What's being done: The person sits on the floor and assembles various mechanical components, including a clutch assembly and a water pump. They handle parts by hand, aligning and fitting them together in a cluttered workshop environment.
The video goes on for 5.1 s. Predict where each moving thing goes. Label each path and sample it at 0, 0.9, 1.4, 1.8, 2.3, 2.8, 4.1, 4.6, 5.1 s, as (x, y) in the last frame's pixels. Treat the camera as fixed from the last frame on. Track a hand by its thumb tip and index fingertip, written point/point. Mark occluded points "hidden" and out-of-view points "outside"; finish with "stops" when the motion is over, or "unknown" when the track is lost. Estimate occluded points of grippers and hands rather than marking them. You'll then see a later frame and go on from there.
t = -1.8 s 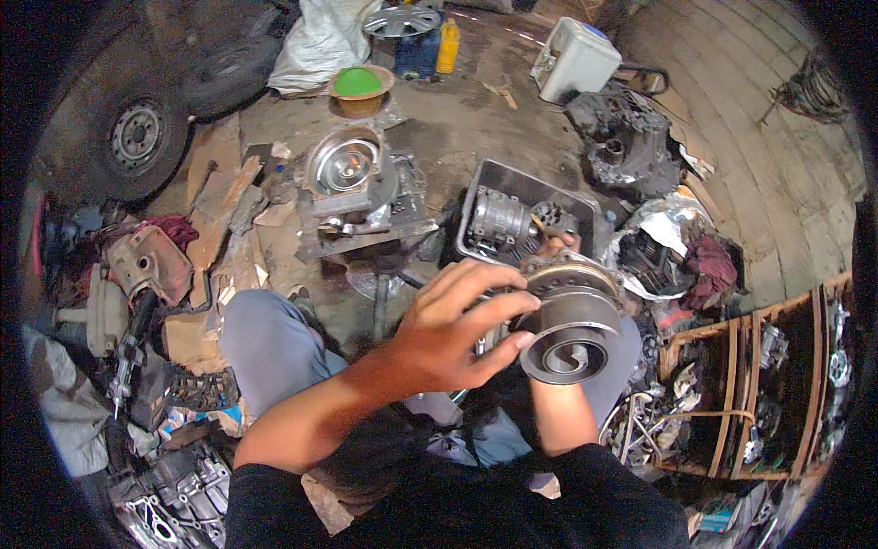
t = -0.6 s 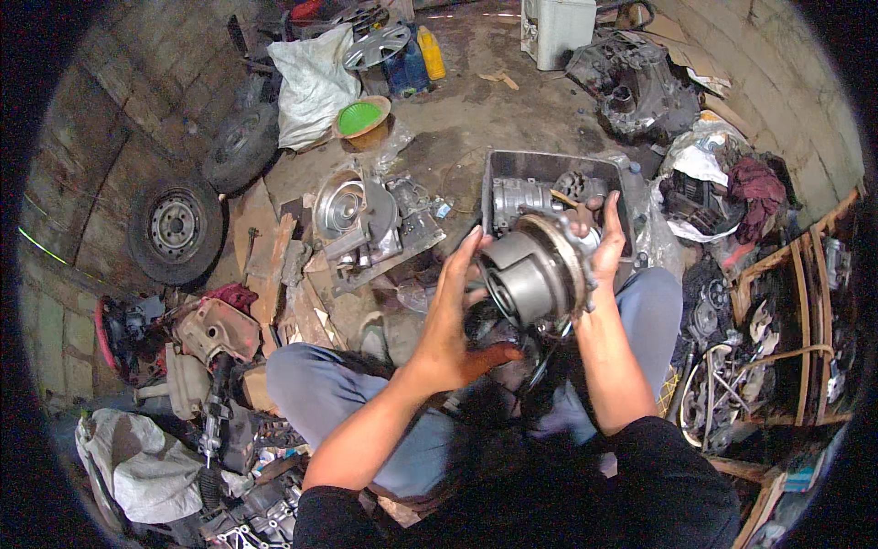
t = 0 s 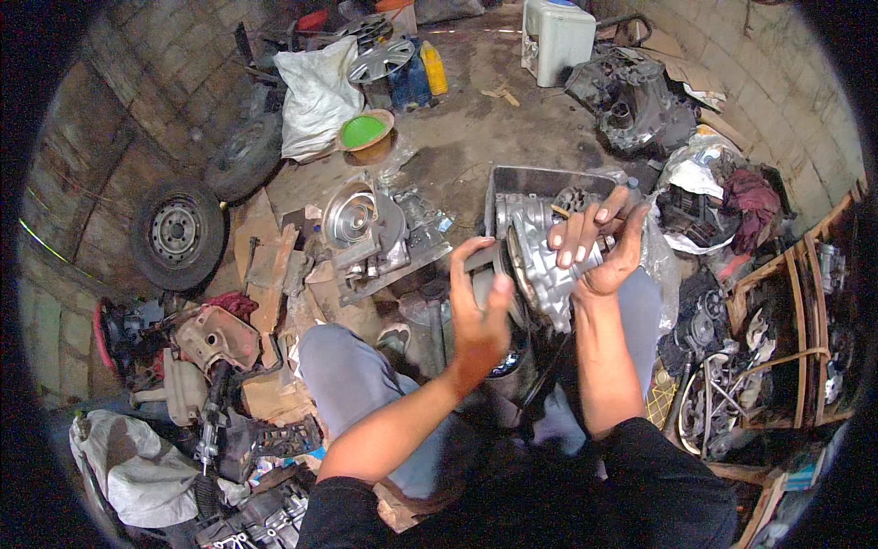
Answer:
silver compressor front cover with shaft and holed ring: (551, 264) (531, 246) (563, 244) (598, 228) (576, 234) (579, 233) (558, 234) stops
dark steel spiral scroll rotor: (491, 279) (507, 269) (548, 254) (573, 239) (558, 251) (562, 246) (550, 245) stops
aluminium housing with spiral interior: (362, 222) (362, 222) (362, 222) (362, 222) (362, 222) (362, 222) (376, 215) (308, 221) (346, 231)
left hand: (507, 270)/(484, 237) (478, 230)/(514, 229) (521, 244)/(529, 256) (488, 228)/(503, 244) (486, 244)/(505, 260) (511, 269)/(521, 277) (342, 222)/(331, 214) (282, 220)/(273, 215) (321, 218)/(315, 202)
right hand: (649, 206)/(600, 216) (516, 287)/(528, 223) (576, 236)/(568, 235) (585, 228)/(599, 221) (559, 247)/(575, 227) (566, 245)/(584, 225) (432, 205)/(431, 210) (433, 239)/(426, 233) (436, 241)/(434, 232)

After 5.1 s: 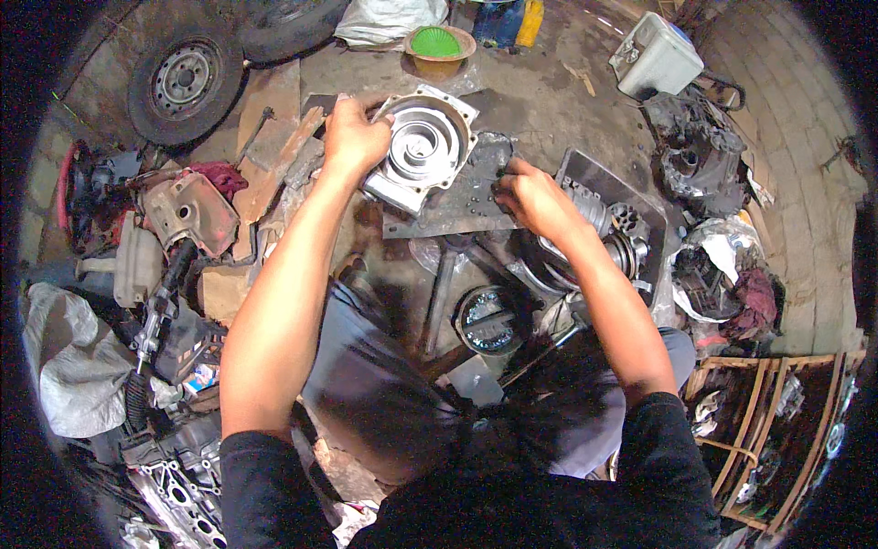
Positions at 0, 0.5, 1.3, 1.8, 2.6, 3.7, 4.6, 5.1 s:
aluminium housing with spiral interior: (420, 148) (439, 145) stops
left hand: (390, 118)/(389, 96) (418, 111)/(411, 94) (510, 170)/(521, 131) (474, 219)/(469, 210) (467, 216)/(456, 223) (470, 220)/(449, 225) (474, 221)/(459, 226) (467, 217)/(461, 225)
right hand: (506, 201)/(507, 191) (501, 202)/(508, 193) (499, 321)/(504, 312) (539, 208)/(542, 200) (490, 204)/(484, 193) (526, 277)/(525, 278) (487, 200)/(485, 187) (490, 204)/(484, 190)

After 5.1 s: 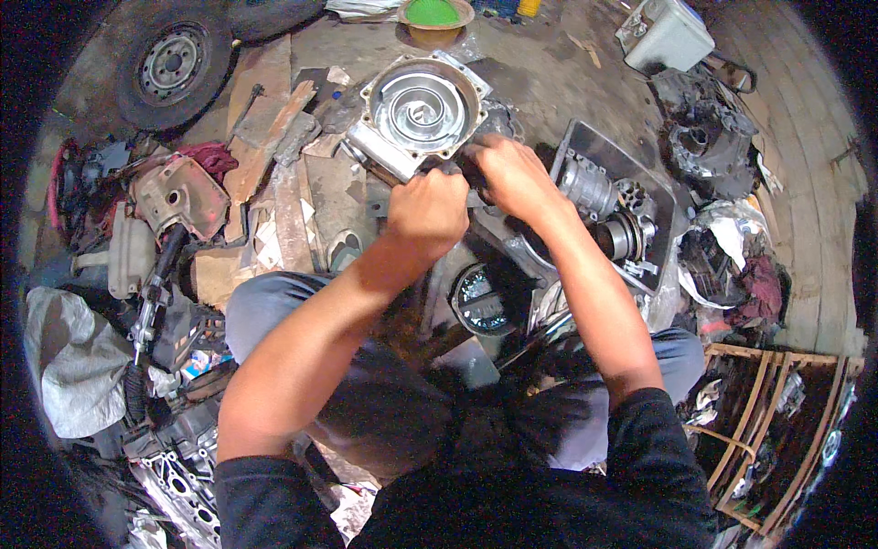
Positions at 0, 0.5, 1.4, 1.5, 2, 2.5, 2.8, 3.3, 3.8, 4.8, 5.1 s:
left hand: (459, 191)/(452, 200) (456, 186)/(454, 187) (427, 183)/(426, 182) (428, 182)/(426, 179) (443, 183)/(438, 176) (510, 267)/(511, 255) (498, 281)/(493, 266) (449, 186)/(453, 170) (439, 184)/(433, 179) (537, 256)/(528, 246) (396, 55)/(380, 47)
right hand: (485, 176)/(479, 162) (544, 267)/(548, 259) (507, 186)/(509, 178) (485, 167)/(487, 155) (466, 164)/(469, 151) (541, 262)/(542, 260) (519, 281)/(520, 279) (524, 212)/(533, 207) (519, 215)/(521, 214) (601, 228)/(598, 229) (581, 199)/(574, 198)

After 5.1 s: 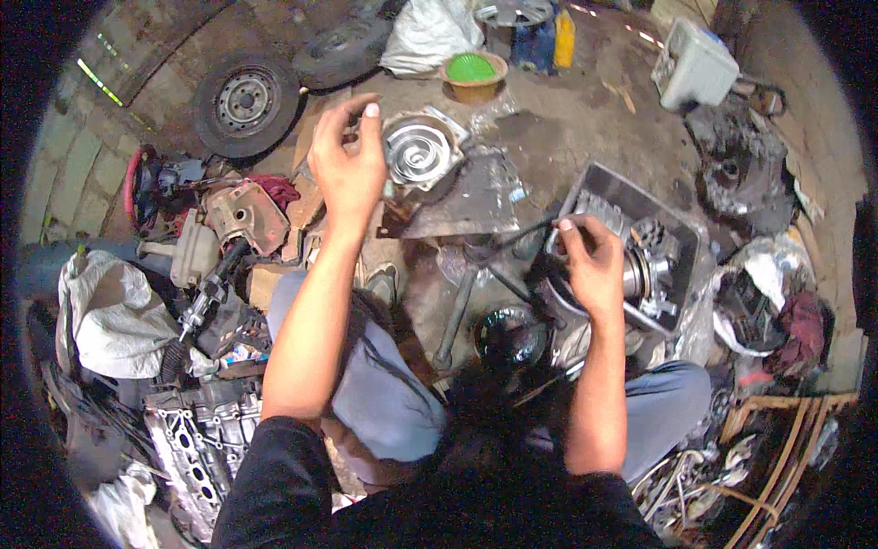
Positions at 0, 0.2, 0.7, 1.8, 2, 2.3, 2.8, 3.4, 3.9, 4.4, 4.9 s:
silver compressor front cover with shaft and holed ring: (649, 272) (649, 272) (650, 279) (622, 182) (500, 151) (334, 126) (250, 141) (287, 124) (353, 122) (317, 132) (316, 130)
dark steel spiral scroll rotor: (630, 274) (630, 274) (625, 278) (580, 205) (471, 189) (354, 171) (294, 180) (319, 169) (354, 165) (338, 172) (341, 171)
left hand: (376, 116)/(369, 111) (368, 104)/(361, 115) (446, 128)/(425, 77) (538, 171)/(557, 180) (444, 126)/(517, 124) (362, 124)/(410, 87) (297, 130)/(340, 82) (303, 126)/(343, 75) (338, 118)/(395, 75) (345, 115)/(405, 79) (363, 124)/(404, 80)
right hand: (557, 227)/(556, 228) (487, 201)/(495, 180) (641, 246)/(668, 236) (599, 201)/(628, 168) (497, 198)/(520, 129) (395, 177)/(381, 80) (364, 167)/(335, 89) (280, 42)/(334, 6) (419, 85)/(387, 19) (404, 110)/(453, 71) (389, 100)/(403, 54)

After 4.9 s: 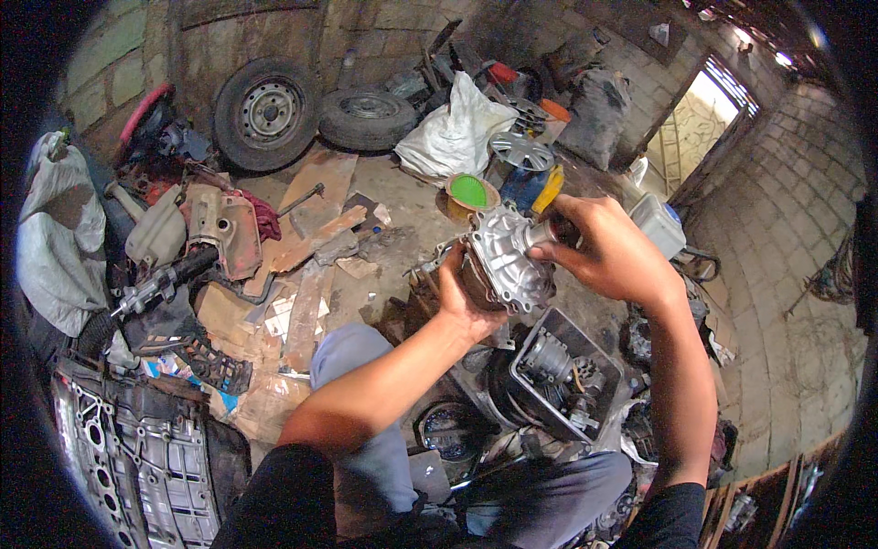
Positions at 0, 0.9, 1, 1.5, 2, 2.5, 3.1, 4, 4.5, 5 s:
silver compressor front cover with shaft and holed ring: (513, 255) (500, 249) (503, 254) (522, 271) (567, 360) (548, 347) (565, 342) (570, 345) (570, 360) (596, 399)
dark steel spiral scroll rotor: (475, 277) (453, 255) (457, 264) (477, 266) (541, 338) (522, 336) (538, 328) (542, 330) (543, 349) (541, 431)
left hand: (463, 236)/(512, 223) (444, 214)/(499, 203) (444, 217)/(495, 209) (467, 229)/(490, 222) (555, 311)/(561, 302) (536, 302)/(538, 312) (566, 302)/(559, 298) (569, 309)/(565, 302) (567, 322)/(566, 318) (546, 340)/(539, 339)
right hand: (542, 254)/(555, 225) (527, 247)/(545, 219) (528, 254)/(542, 217) (544, 267)/(553, 258) (569, 346)/(552, 343) (573, 347)/(573, 344) (564, 353)/(569, 346) (567, 358)/(571, 340) (584, 355)/(563, 368) (616, 394)/(618, 403)

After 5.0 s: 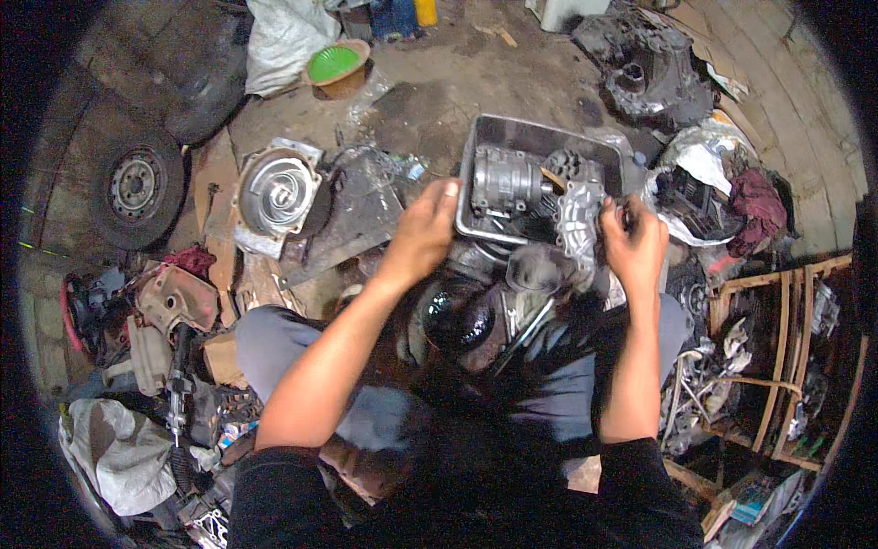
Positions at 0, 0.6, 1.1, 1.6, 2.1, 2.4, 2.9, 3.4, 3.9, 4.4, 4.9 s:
silver compressor front cover with shaft and holed ring: (583, 220) (579, 211) (598, 222) (600, 247) (602, 254) (607, 260) (607, 267) (601, 268) (548, 296) (457, 268) (460, 263)
dark steel spiral scroll rotor: (532, 270) (532, 270) (532, 270) hidden hidden hidden hidden hidden hidden (520, 303) (520, 300)
left hand: (452, 186)/(455, 181) (477, 224)/(486, 214) (496, 222)/(501, 226) (564, 258)/(569, 213) (584, 261)/(581, 212) (592, 263)/(592, 217) (591, 264)/(596, 225) (577, 232)/(582, 220) (505, 236)/(554, 255) (411, 234)/(447, 234) (432, 244)/(450, 239)
right hand: (608, 203)/(619, 212) (594, 207)/(611, 212) (628, 223)/(614, 220) (617, 230)/(594, 212) (619, 234)/(594, 217) (623, 236)/(598, 217) (618, 239)/(591, 223) (619, 247)/(594, 229) (587, 251)/(548, 252) (511, 310)/(524, 307) (519, 302)/(528, 314)

